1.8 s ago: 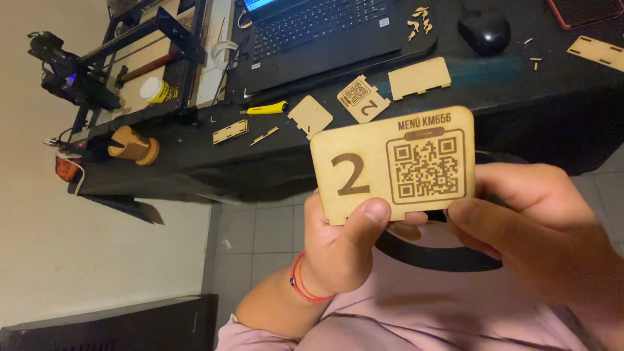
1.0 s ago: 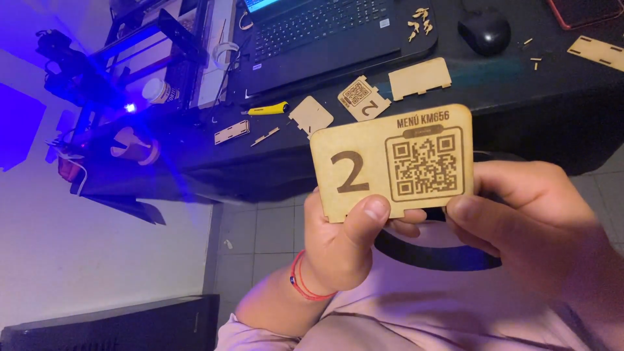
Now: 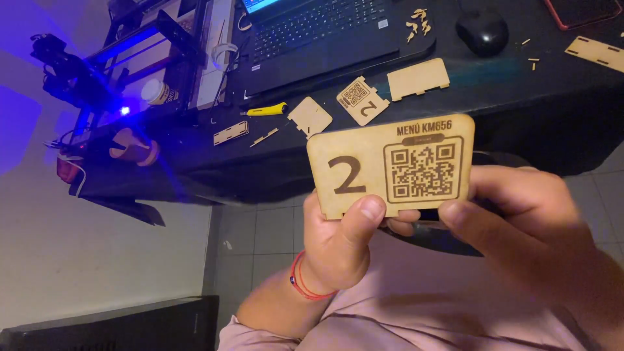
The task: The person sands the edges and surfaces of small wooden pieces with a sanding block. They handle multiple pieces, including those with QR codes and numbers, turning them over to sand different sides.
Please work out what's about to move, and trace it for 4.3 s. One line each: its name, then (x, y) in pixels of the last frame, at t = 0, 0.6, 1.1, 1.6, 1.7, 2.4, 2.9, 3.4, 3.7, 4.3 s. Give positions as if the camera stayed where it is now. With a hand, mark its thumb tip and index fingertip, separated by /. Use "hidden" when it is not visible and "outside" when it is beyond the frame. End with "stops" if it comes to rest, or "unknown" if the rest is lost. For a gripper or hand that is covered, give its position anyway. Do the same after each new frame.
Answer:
wooden plaque with number 2 and QR code: (390, 167) (389, 167) (389, 167) (389, 168) (389, 169) (390, 168) (404, 166) (411, 162) (415, 159) (419, 160)
left hand: (376, 200)/(405, 210) (375, 200)/(405, 208) (375, 201)/(405, 206) (376, 200)/(405, 207) (376, 200)/(405, 206) (376, 199)/(404, 208) (381, 199)/(390, 212) (318, 198)/(357, 214) (326, 191)/(356, 209) (342, 192)/(348, 205)
right hand: (445, 206)/(413, 202) (445, 207)/(411, 199) (445, 209)/(411, 203) (445, 208)/(409, 203) (445, 207)/(409, 202) (444, 205)/(413, 201) (452, 202)/(446, 218) (465, 198)/(446, 203) (468, 195)/(451, 204) (467, 196)/(456, 212)

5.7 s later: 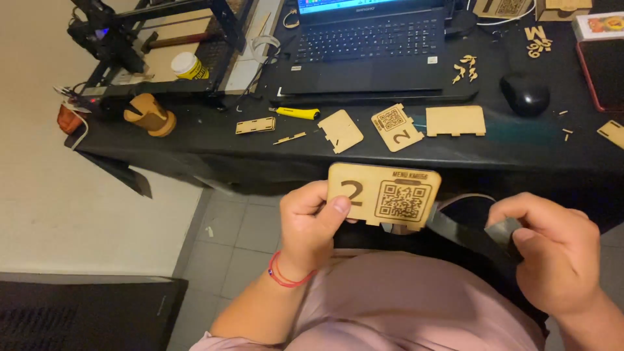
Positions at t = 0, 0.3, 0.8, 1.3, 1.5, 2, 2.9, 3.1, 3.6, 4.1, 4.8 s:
wooden plaque with number 2 and QR code: (382, 195) (376, 177) (401, 178) (396, 147) (394, 136) (391, 112) (574, 80) (581, 84) (558, 91) (536, 96) (507, 80)
curled dark gray sandpaper strip: (473, 237) (467, 212) (451, 130) (409, 166) (411, 168) (469, 90) outside outside outside outside (612, 61)
left hand: (345, 198)/(346, 214) (345, 180)/(349, 198) (376, 176)/(379, 173) (371, 187)/(376, 179) (369, 179)/(373, 173) (360, 113)/(369, 122) (580, 87)/(596, 67) (572, 95)/(608, 61) (546, 107)/(571, 80) (547, 103)/(562, 80) (529, 87)/(536, 73)
right hand: (519, 236)/(492, 231) (508, 190)/(489, 190) (476, 160)/(477, 152) (426, 156)/(418, 165) (416, 152)/(407, 155) (515, 83)/(504, 76) outside outside (592, 120)/(553, 103) outside (573, 77)/(571, 74)

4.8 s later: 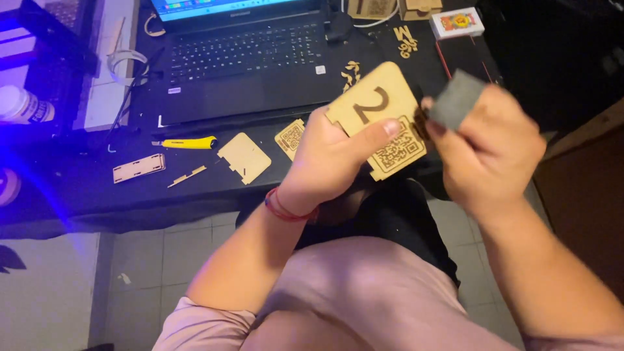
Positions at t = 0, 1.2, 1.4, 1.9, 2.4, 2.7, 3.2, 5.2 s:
wooden plaque with number 2 and QR code: (380, 121) (380, 106) (381, 108) (378, 119) (380, 119) (379, 108) (374, 101) (339, 182)
curled dark gray sandpaper strip: (456, 100) hidden hidden (445, 143) (434, 135) (406, 137) (405, 125) hidden
left hand: (399, 130)/(402, 111) (379, 108)/(377, 87) (377, 113)/(377, 90) (379, 122)/(371, 97) (362, 127)/(371, 104) (361, 110)/(362, 98) (355, 104)/(362, 100) (293, 190)/(301, 175)
right hand: (431, 115)/(429, 111) (417, 178)/(411, 175) (429, 165)/(424, 166) (441, 148)/(448, 140) (423, 141)/(439, 129) (394, 145)/(390, 125) (411, 126)/(410, 123) (372, 181)/(365, 172)

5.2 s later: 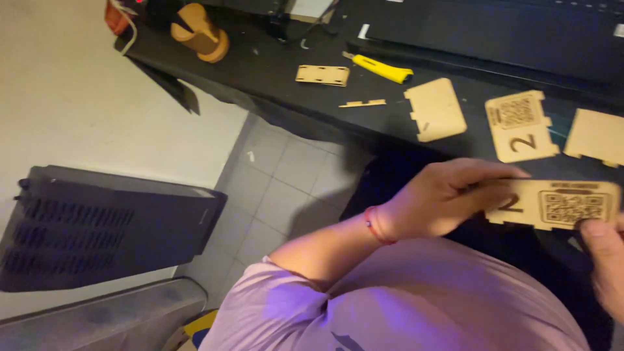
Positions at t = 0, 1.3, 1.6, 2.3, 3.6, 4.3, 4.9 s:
wooden plaque with number 2 and QR code: (552, 204) (307, 97) (311, 86) stops
curled dark gray sandpaper strip: hidden hidden (504, 229) (563, 249) (542, 265) (579, 271) (591, 283)
tiny wood offcut: (425, 127) (425, 127) (425, 127) (425, 127) (425, 127) (417, 123) (487, 127)
left hand: (507, 193)/(523, 178) (299, 115)/(292, 98) (301, 101)/(297, 88) (387, 108)/(392, 105) (399, 140)/(403, 139) (426, 123)/(420, 129) (466, 117)/(465, 121)

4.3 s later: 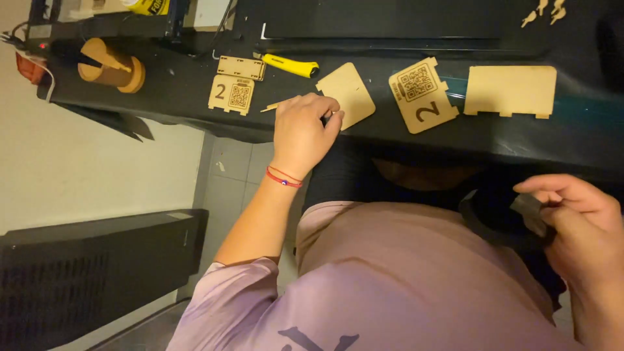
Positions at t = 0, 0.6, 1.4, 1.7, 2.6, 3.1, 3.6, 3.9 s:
curled dark gray sandpaper strip: (502, 219) (513, 228) (543, 236) (552, 236) (622, 269) (575, 230) (536, 235) (525, 235)
tiny wood offcut: (333, 113) (394, 104) (508, 86) (508, 86) (508, 86) (508, 86) hidden hidden
left hand: (337, 113)/(334, 120) (365, 102)/(366, 106) (488, 123)/(504, 72) (505, 124)/(519, 80) outside (435, 167)/(438, 164) (391, 146)/(394, 138) (391, 141)/(394, 133)
right hand: (540, 217)/(520, 188) (554, 225)/(530, 201) (583, 245)/(565, 214) (590, 246)/(574, 213) outside (602, 239)/(584, 215) (567, 241)/(551, 213) (563, 236)/(546, 209)

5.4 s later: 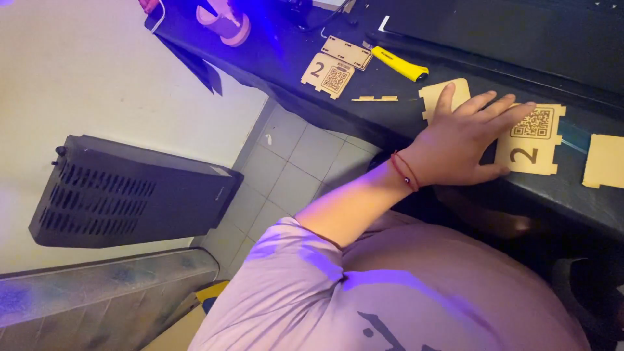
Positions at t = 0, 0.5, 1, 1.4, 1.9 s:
left hand: (507, 172)/(531, 106) (508, 175)/(528, 106) (502, 178)/(532, 110) (493, 173)/(537, 104) (483, 189)/(534, 112)

